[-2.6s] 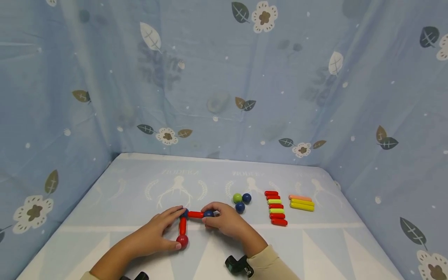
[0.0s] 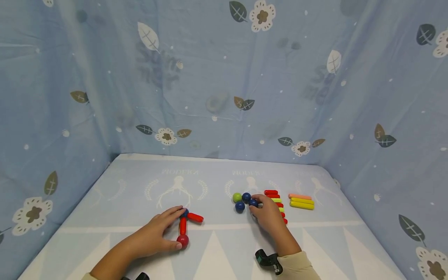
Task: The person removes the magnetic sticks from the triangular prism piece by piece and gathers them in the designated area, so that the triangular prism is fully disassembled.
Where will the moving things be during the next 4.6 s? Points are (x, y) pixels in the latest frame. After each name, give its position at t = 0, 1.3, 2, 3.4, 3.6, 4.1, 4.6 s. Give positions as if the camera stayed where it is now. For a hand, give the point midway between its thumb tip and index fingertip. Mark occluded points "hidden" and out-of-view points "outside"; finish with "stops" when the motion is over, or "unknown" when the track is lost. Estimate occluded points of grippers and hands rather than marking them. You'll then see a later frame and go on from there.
red magnetic stick: (195, 217) (195, 217) (195, 217) (203, 220) (207, 220) (214, 225) (214, 224)
blue magnetic ball: (184, 212) (184, 212) (184, 212) (191, 216) (195, 216) (200, 224) (201, 224)
red magnetic ball: hidden hidden (183, 241) (172, 239) (170, 234) (171, 226) (172, 227)
right hand: (248, 203) (236, 202) (202, 222) (200, 224) (206, 224) (213, 226) (211, 224)

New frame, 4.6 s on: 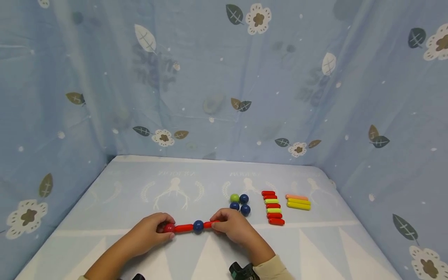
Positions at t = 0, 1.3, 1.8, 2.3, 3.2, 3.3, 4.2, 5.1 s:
red magnetic stick: (211, 225) (216, 230) (233, 234) (253, 234) (273, 236) (274, 235) (273, 230) (278, 229)
right hand: (208, 226) (213, 231) (232, 234) (252, 234) (272, 235) (273, 236) (276, 230) (281, 230)

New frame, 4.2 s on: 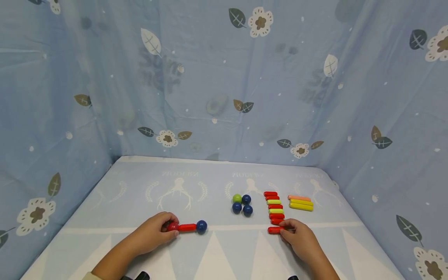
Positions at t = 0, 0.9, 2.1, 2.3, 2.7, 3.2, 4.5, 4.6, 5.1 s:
blue magnetic ball: (201, 226) (202, 226) (202, 226) (202, 226) (202, 225) (202, 226) (236, 222) (239, 223) (249, 221)
right hand: (278, 231) (283, 231) (248, 229) (233, 230) (206, 224) (192, 231) (230, 225) (233, 225) (242, 222)

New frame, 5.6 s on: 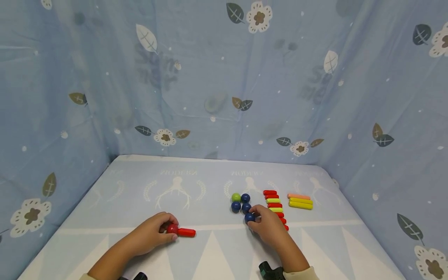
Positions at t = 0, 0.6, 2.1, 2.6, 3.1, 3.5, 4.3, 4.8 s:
red magnetic stick: (186, 233) (187, 232) (183, 240) (185, 232) (186, 234) (186, 238) (193, 238) (203, 238)
right hand: (245, 218) (239, 212) (181, 237) (184, 233) (186, 236) (186, 238) (192, 239) (201, 239)

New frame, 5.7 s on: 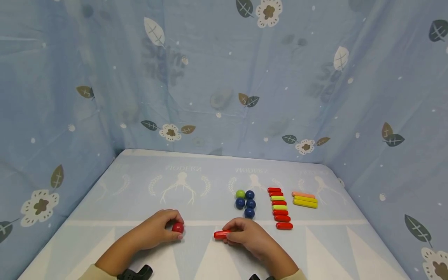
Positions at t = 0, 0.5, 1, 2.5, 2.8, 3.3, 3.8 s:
red magnetic stick: (223, 234) (233, 235) (247, 237) (288, 234) stops
red magnetic ball: (178, 228) (178, 228) (178, 228) (178, 227) (178, 227) (178, 227) (196, 220)
left hand: (181, 233) (181, 233) (181, 233) (181, 232) (180, 232) (181, 231) (197, 224)
right hand: (222, 235) (233, 235) (246, 237) (290, 234) (290, 232) (295, 229) (301, 226)

